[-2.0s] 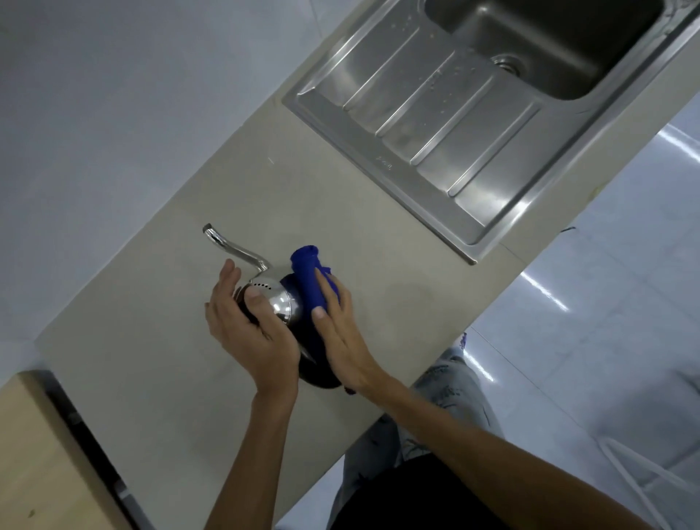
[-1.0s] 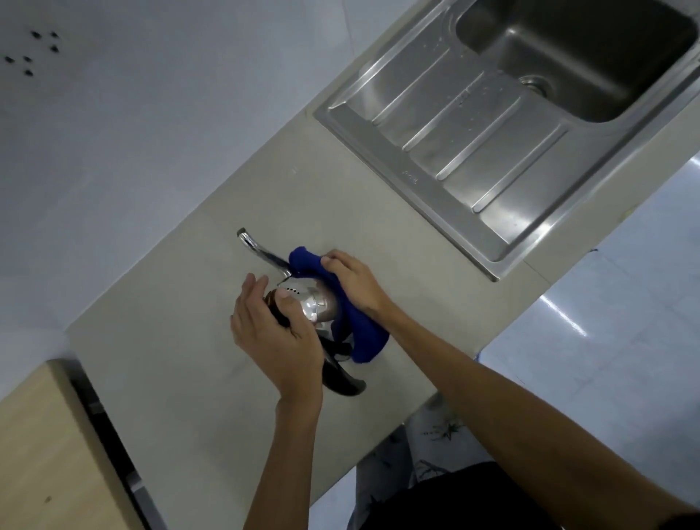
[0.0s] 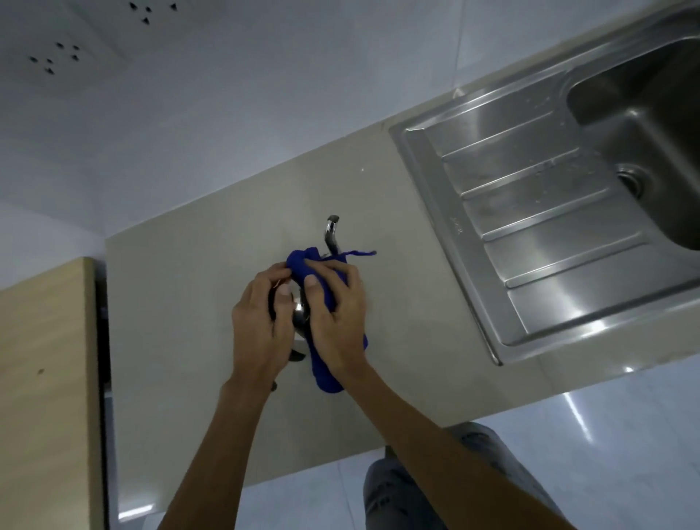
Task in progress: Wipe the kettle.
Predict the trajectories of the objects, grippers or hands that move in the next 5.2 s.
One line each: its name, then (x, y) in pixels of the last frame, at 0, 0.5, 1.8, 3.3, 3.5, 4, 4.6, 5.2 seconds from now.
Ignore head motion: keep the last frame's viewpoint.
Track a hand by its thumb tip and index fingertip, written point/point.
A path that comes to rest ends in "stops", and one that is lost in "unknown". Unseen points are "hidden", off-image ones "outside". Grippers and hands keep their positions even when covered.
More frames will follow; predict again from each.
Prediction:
steel gooseneck kettle: (299, 311) (311, 306) (321, 301) (293, 306) (291, 307) (295, 305) (297, 305) (287, 309)
blue cloth: (323, 306) (333, 323) (356, 290) (335, 305) (309, 310) (338, 305) (340, 313) (309, 318)
left hand: (279, 283)/(287, 271) (272, 276)/(268, 273) (287, 279)/(282, 256) (262, 282)/(248, 247) stops
right hand: (313, 277)/(308, 260) (350, 292)/(348, 279) (344, 252)/(322, 261) (312, 261)/(296, 258) (300, 271)/(284, 261) (303, 259)/(292, 263) (326, 260)/(311, 260) (311, 305)/(304, 273)

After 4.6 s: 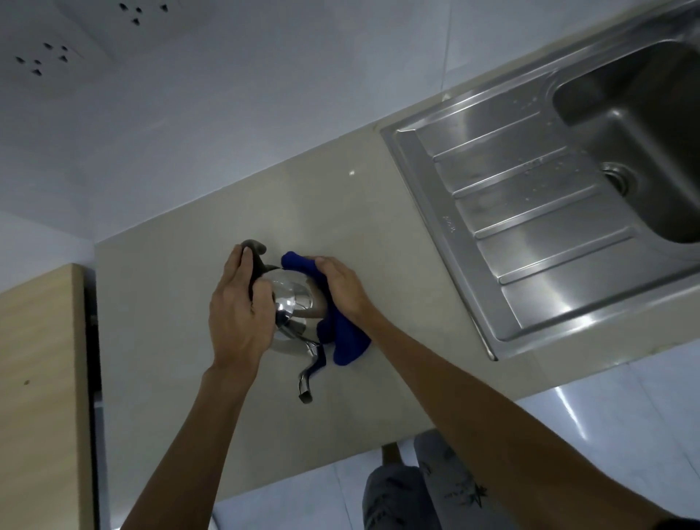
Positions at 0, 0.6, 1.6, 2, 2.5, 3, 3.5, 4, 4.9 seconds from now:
steel gooseneck kettle: (292, 305) (282, 309) (286, 302) (283, 305) (283, 306) (286, 317) (284, 316) stops
blue cloth: (336, 311) (305, 315) (324, 304) (311, 311) (305, 322) (357, 320) (482, 311) (487, 301) (487, 301)
left hand: (255, 279)/(247, 248) (253, 280)/(244, 249) (254, 278)/(247, 249) (248, 269)/(243, 245) (250, 273)/(245, 246) (262, 265)/(268, 268) (243, 270)/(256, 255) (240, 270)/(235, 269) (241, 271)/(261, 271)
right hand: (321, 259)/(305, 260) (307, 304)/(299, 272) (294, 257)/(284, 268) (302, 262)/(290, 259) (307, 280)/(295, 264) (350, 276)/(348, 276) (462, 290)/(459, 262) (337, 382)/(348, 335) (319, 365)/(322, 351)

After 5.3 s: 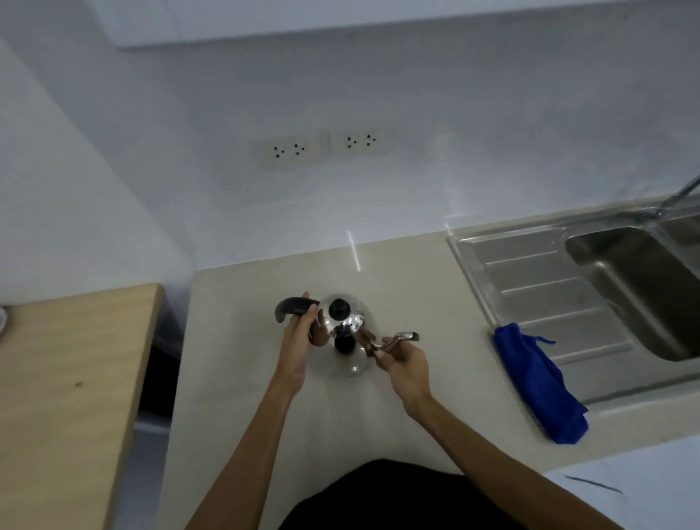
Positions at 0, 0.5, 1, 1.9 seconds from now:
steel gooseneck kettle: (342, 331) (260, 311) (268, 301) (270, 300)
left hand: (314, 309)/(308, 296) (228, 300)/(240, 302) (234, 291)/(250, 291) (237, 291)/(253, 296)
right hand: (377, 356)/(377, 351) (302, 316)/(300, 304) (309, 301)/(306, 291) (309, 301)/(307, 293)

